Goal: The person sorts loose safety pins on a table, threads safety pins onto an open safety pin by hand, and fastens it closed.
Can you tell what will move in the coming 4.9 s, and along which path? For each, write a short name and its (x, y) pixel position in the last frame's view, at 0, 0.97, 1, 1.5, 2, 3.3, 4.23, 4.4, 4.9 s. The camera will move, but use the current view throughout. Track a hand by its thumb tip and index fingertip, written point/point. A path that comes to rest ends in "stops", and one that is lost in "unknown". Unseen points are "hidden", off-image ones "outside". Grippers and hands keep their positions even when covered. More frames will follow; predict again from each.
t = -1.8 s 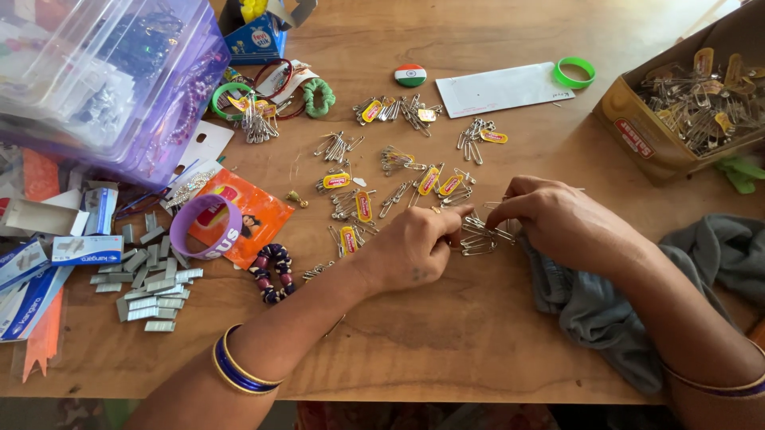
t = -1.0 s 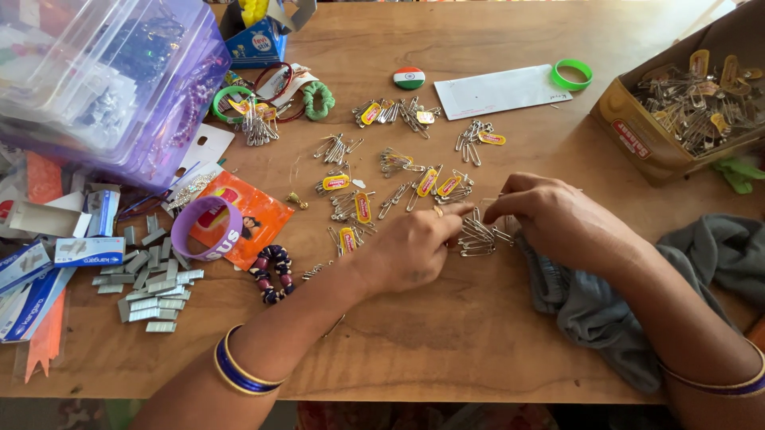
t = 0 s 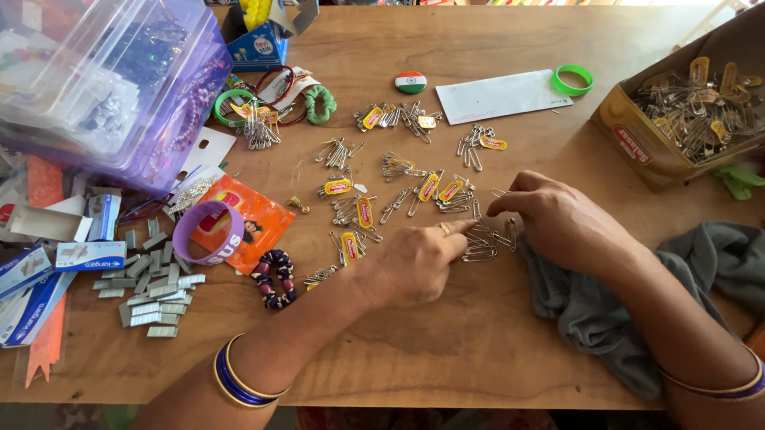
safety pin bunch with yellow tag: hidden hidden hidden hidden (449, 210) (458, 230) (462, 234) (462, 233) (454, 237)
silver safety pin: hidden hidden hidden hidden hidden (490, 213) (476, 225) (476, 225) (472, 232)
left hand: (441, 258)/(454, 250) (443, 257)/(453, 251) (444, 256)/(455, 250) (437, 247)/(448, 244) (438, 213)/(446, 211) (455, 213)/(460, 216) (459, 215)/(463, 218) (457, 214)/(468, 213) (464, 228)/(465, 221)
right hand: (521, 219)/(489, 209) (520, 223)/(478, 213) (522, 222)/(477, 212) (527, 223)/(485, 209) (520, 222)/(527, 215) (502, 209)/(486, 192) (487, 229)/(474, 223) (486, 229)/(474, 226) (479, 232)/(470, 242)

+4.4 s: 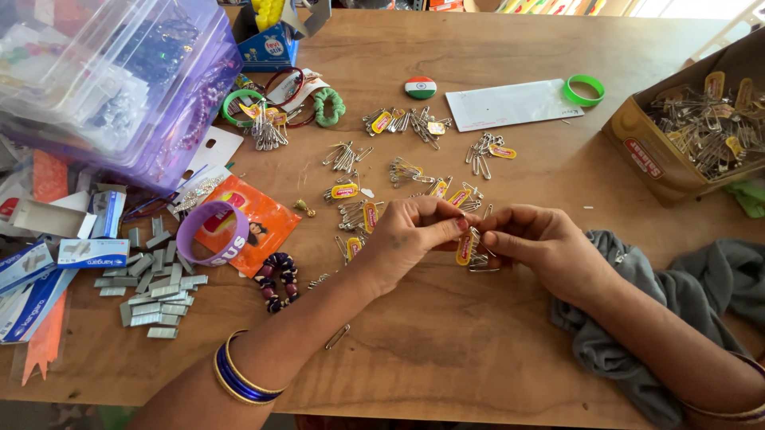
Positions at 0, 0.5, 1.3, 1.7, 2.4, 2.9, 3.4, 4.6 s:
safety pin bunch with yellow tag: (466, 241) (458, 245) (465, 250) (464, 242) (456, 245) (456, 247) (456, 245) (447, 239)
silver safety pin: hidden hidden hidden (551, 224) (489, 236) (476, 239) hidden hidden
silver safety pin: (515, 244) (515, 244) (515, 244) (515, 244) hidden hidden hidden (501, 237)
left hand: (462, 222)/(472, 221) (468, 236)/(469, 228) (461, 233)/(465, 225) (456, 220)/(460, 214) (454, 224)/(458, 217) (455, 228)/(461, 219) (452, 223)/(457, 218) (446, 218)/(451, 212)
right hand: (490, 238)/(478, 234) (483, 240)/(474, 250) (520, 208)/(523, 205) (556, 225)/(570, 213) (498, 229)/(492, 234) (483, 239)/(476, 238) (507, 218)/(502, 210) (513, 239)/(505, 218)

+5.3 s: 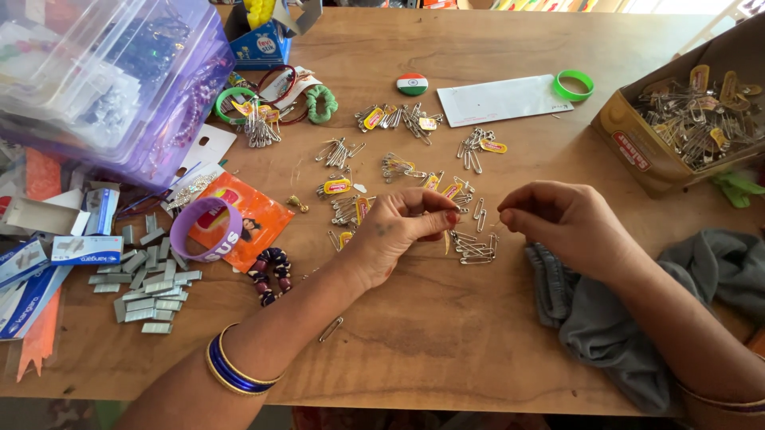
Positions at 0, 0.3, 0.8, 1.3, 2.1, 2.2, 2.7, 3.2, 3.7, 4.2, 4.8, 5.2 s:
safety pin bunch with yellow tag: (448, 238) (449, 235) (450, 234) (450, 234) (437, 217) (434, 216) (420, 209) (423, 215) (425, 217) (430, 226) (445, 231) (447, 235)
silver safety pin: (500, 221) (488, 212) (472, 220) (472, 220) hidden hidden hidden hidden hidden hidden hidden hidden
silver safety pin: hidden hidden hidden hidden hidden hidden hidden hidden (497, 227) (508, 232) (485, 235) (467, 235)
left hand: (450, 217)/(453, 211) (448, 214)/(452, 209) (446, 212)/(450, 207) (445, 211)/(449, 206) (436, 194)/(436, 193) (432, 190)/(431, 189) (418, 180)/(418, 180) (423, 186)/(423, 187) (426, 189)/(426, 191) (433, 199)/(436, 197) (446, 211)/(447, 208) (449, 216)/(453, 212)
right hand: (509, 216)/(503, 211) (514, 209)/(494, 205) (496, 217)/(478, 216) (495, 217)/(478, 217) (519, 213)/(507, 208) (520, 212)/(507, 208) (528, 224)/(503, 223) (486, 260)/(479, 246) (509, 231)/(510, 224) (497, 243)/(494, 234) (499, 223)/(491, 218) (490, 223)/(488, 221)

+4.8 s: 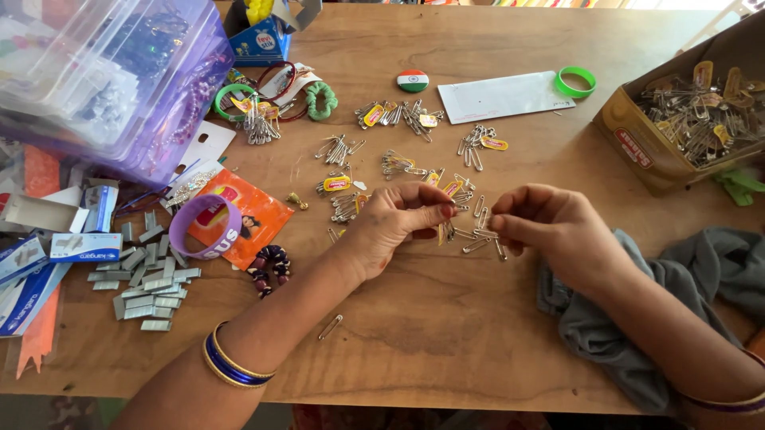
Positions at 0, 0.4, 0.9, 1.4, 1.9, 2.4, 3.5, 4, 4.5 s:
silver safety pin: (485, 233) (468, 233) (469, 220) (466, 221) (467, 219) (464, 224) hidden hidden hidden
silver safety pin: hidden hidden hidden hidden hidden hidden (484, 231) (474, 217) (466, 220)
right hand: (499, 221)/(491, 216) (490, 221)/(488, 219) (486, 221)/(484, 220) (482, 224)/(480, 221) (485, 221)/(483, 220) (477, 231)/(477, 224) (494, 216)/(480, 201) (492, 217)/(484, 221) (485, 221)/(476, 224)

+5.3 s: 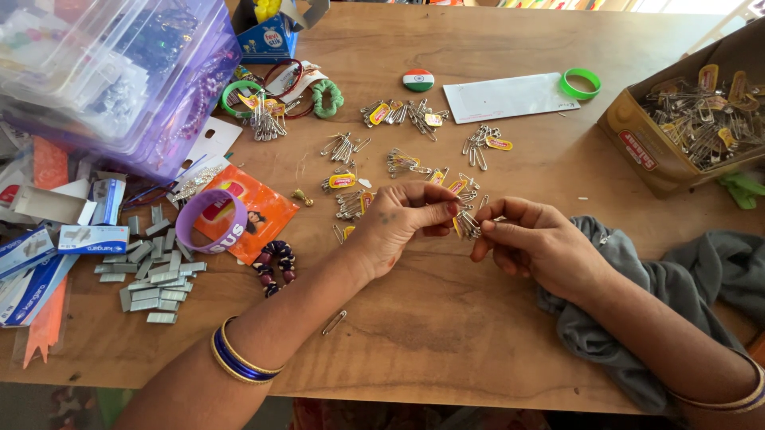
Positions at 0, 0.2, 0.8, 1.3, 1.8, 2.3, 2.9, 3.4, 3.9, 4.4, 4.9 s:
safety pin bunch with yellow tag: (463, 222) (464, 222) (451, 210) (448, 216) (460, 231) (463, 236) (464, 237) (458, 234) (460, 231) (461, 233) (458, 237)
silver safety pin: hidden hidden (520, 235) (517, 236) (495, 215) (479, 216) (476, 219) hidden hidden hidden hidden
silver safety pin: hidden hidden (509, 223) (509, 223) hidden hidden hidden hidden (504, 224) (489, 233) (487, 213)
left hand: (451, 206)/(455, 202) (449, 205)/(455, 202) (446, 195)/(448, 191) (444, 192)/(446, 190) (454, 208)/(455, 206) (458, 214)/(460, 211) stops
right hand: (490, 223)/(478, 222) (489, 222)/(479, 224) (531, 220)/(536, 214) (519, 244)/(525, 233) (511, 213)/(492, 198) (503, 217)/(491, 208) (497, 220)/(487, 211) (502, 219)/(499, 205) (514, 229)/(514, 222) (496, 223)/(492, 223) (506, 213)/(496, 209)

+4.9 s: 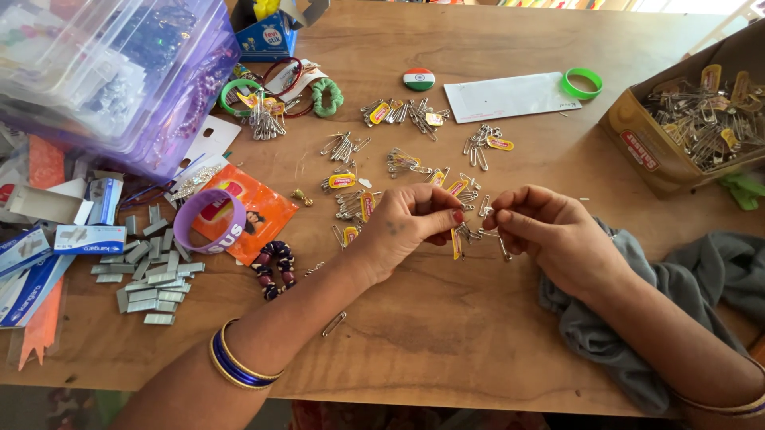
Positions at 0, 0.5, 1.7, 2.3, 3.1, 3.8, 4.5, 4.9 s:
right hand: (507, 214)/(497, 209) (497, 223)/(486, 218) (484, 239)/(474, 222) (487, 235)/(475, 220) (488, 235)/(476, 220) (492, 226)/(477, 215) (478, 242)/(469, 222) (479, 243)/(470, 222)

